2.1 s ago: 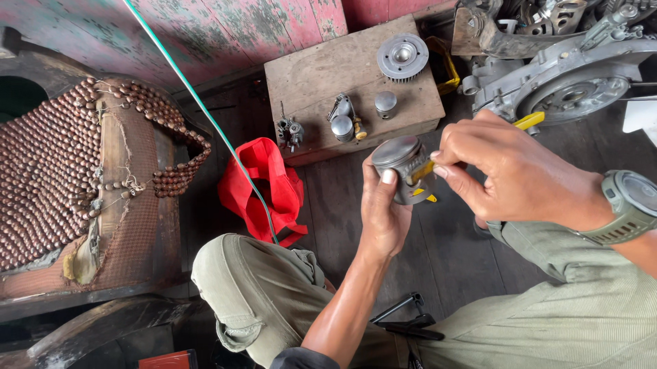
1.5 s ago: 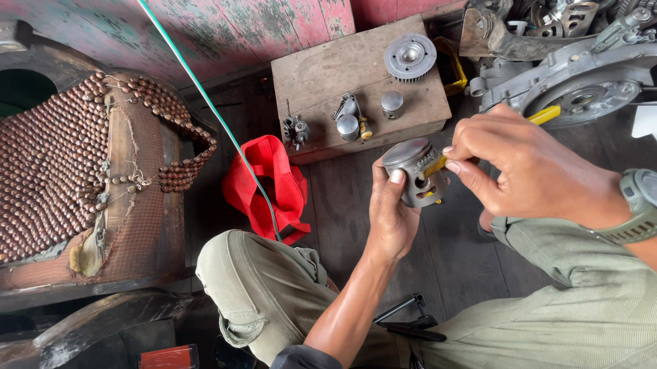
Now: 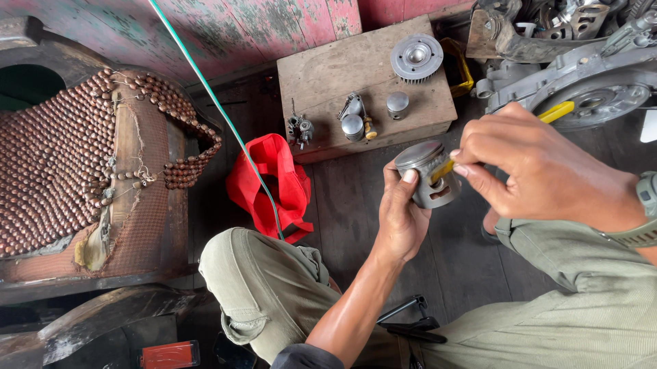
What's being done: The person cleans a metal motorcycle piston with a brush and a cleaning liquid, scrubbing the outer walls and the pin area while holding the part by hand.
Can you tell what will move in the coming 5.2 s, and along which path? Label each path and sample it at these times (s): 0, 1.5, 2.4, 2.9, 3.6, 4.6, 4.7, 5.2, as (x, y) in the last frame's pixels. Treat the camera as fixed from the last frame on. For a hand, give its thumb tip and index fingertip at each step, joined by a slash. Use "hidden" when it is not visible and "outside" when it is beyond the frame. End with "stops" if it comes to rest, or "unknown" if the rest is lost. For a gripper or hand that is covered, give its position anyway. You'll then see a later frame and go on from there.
yellow-handled wire brush: (443, 170) (451, 160) (444, 172) (451, 158) (450, 159) (449, 161) (448, 165) (453, 157)
left hand: (411, 174)/(415, 160) (409, 173)/(418, 155) (410, 173)/(414, 162) (407, 171)/(417, 157) (407, 171)/(418, 154) (406, 169)/(420, 150) (406, 169)/(420, 150) (392, 166)/(426, 145)
right hand: (460, 165)/(476, 170) (468, 156)/(491, 167) (460, 165)/(483, 176) (467, 155)/(492, 167) (466, 156)/(489, 168) (465, 159)/(481, 167) stops

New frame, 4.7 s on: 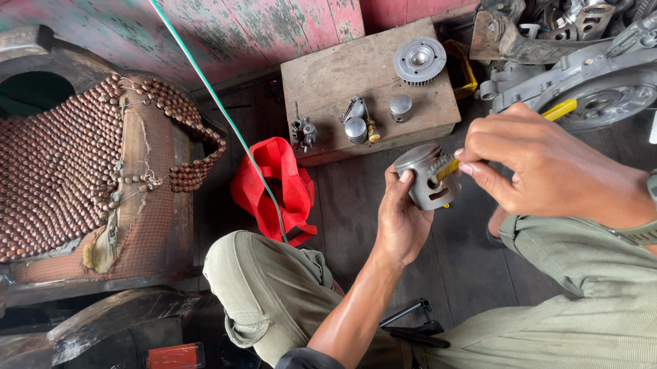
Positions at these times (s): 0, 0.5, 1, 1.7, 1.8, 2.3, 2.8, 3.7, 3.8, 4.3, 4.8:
yellow-handled wire brush: (450, 168) (456, 159) (451, 169) (449, 176) (457, 162) (446, 179) (459, 159) (445, 182) (456, 164) (450, 174) (457, 163)
left hand: (408, 172)/(422, 153) (394, 169)/(428, 148) (397, 169)/(435, 151) stops
right hand: (465, 164)/(483, 173) (467, 168)/(480, 171) (468, 165)/(482, 173) (465, 172)/(481, 177) (472, 165)/(482, 169) (462, 172)/(480, 179) (473, 164)/(484, 166) (463, 178)/(475, 183) (467, 170)/(481, 175) stops

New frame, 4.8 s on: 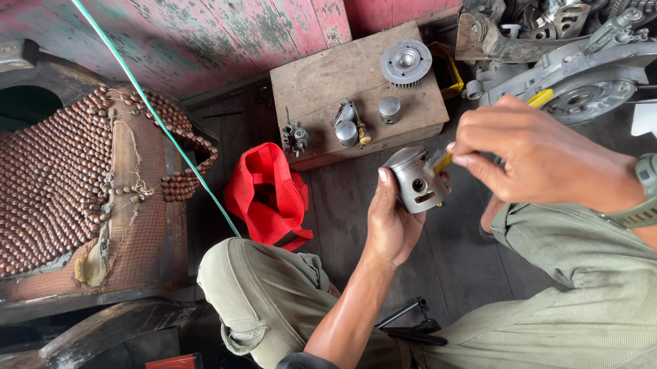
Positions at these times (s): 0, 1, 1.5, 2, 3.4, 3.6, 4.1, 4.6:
yellow-handled wire brush: (443, 162) (442, 165) (439, 175) (439, 169) (428, 188) (440, 164) (434, 169) (428, 182)
left hand: (384, 170)/(420, 149) (381, 170)/(421, 151) (379, 171)/(418, 150) (379, 169)/(420, 151) (370, 171)/(407, 148) (373, 171)/(414, 153) stops
right hand: (456, 168)/(467, 170) (456, 170)/(467, 171) (453, 173)/(467, 175) (454, 173)/(464, 176) (447, 178)/(466, 194) (456, 162)/(470, 175) (453, 171)/(473, 190) (447, 174)/(463, 189)

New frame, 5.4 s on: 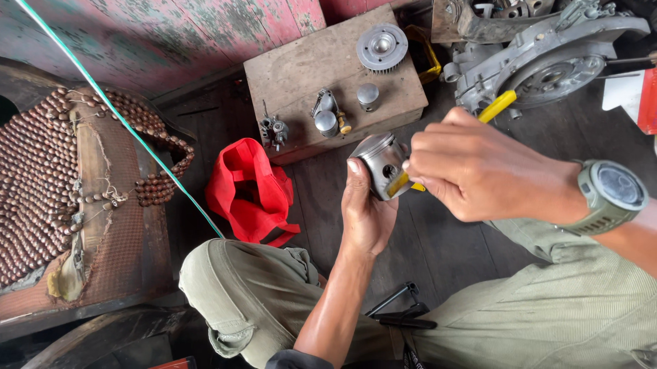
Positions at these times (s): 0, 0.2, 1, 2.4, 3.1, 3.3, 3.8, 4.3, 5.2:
yellow-handled wire brush: (398, 182) (411, 156) (414, 150) (411, 151) (412, 149) (403, 167) (408, 161) (413, 146) (420, 131)
left hand: (352, 164)/(382, 138) (352, 165)/(384, 141) (356, 169)/(379, 141) (361, 171)/(379, 142) (357, 173)/(373, 139) (362, 174)/(368, 136) (371, 173)/(379, 137) (364, 175)/(375, 138) (347, 164)/(394, 135)
right hand: (418, 168)/(441, 183) (429, 149)/(448, 164) (429, 151)/(446, 167) (427, 151)/(447, 163) (428, 145)/(443, 155) (421, 158)/(444, 171) (426, 152)/(450, 166) (429, 142)/(448, 156) (438, 128)/(446, 128)

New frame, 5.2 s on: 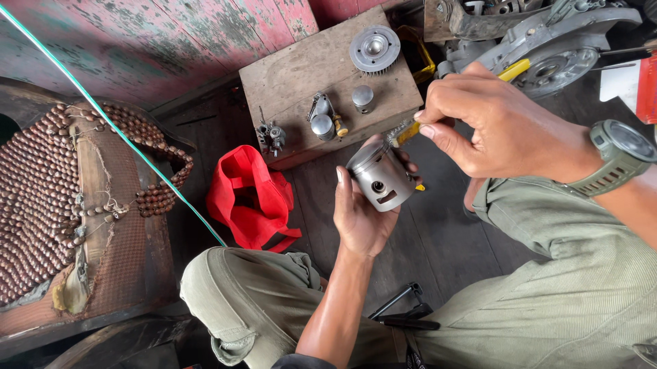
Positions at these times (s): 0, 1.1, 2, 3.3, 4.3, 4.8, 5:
yellow-handled wire brush: (409, 132) (397, 156) (394, 164) (396, 160) (393, 168) (422, 117) (403, 150)
left hand: (338, 169)/(384, 137) (332, 171)/(385, 147) (340, 172)/(381, 151) (341, 169)/(386, 148) (346, 170)/(390, 146) (347, 165)/(378, 144) (354, 161)/(386, 142)
right hand: (426, 129)/(434, 128) (412, 152)/(426, 158) (407, 152)/(431, 165) (410, 153)/(428, 162) (412, 157)/(434, 169) (431, 126)/(443, 121) (419, 144)/(426, 139)

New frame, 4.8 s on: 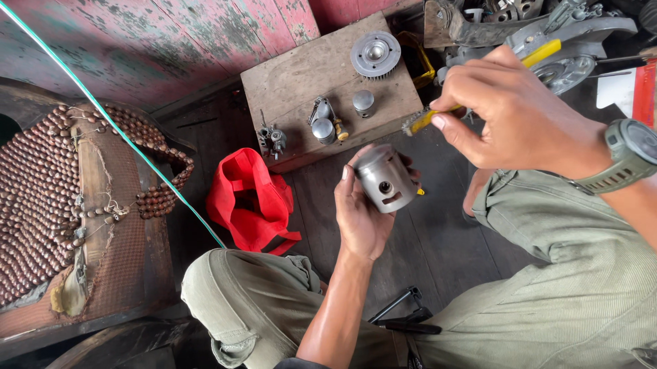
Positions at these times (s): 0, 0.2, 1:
yellow-handled wire brush: (424, 121) (405, 153) (406, 150)
left hand: (349, 167)/(380, 147) (356, 164)/(387, 145) (364, 167)/(400, 153)
right hand: (433, 130)/(444, 125) (420, 148)/(427, 143) (423, 151)/(432, 148)

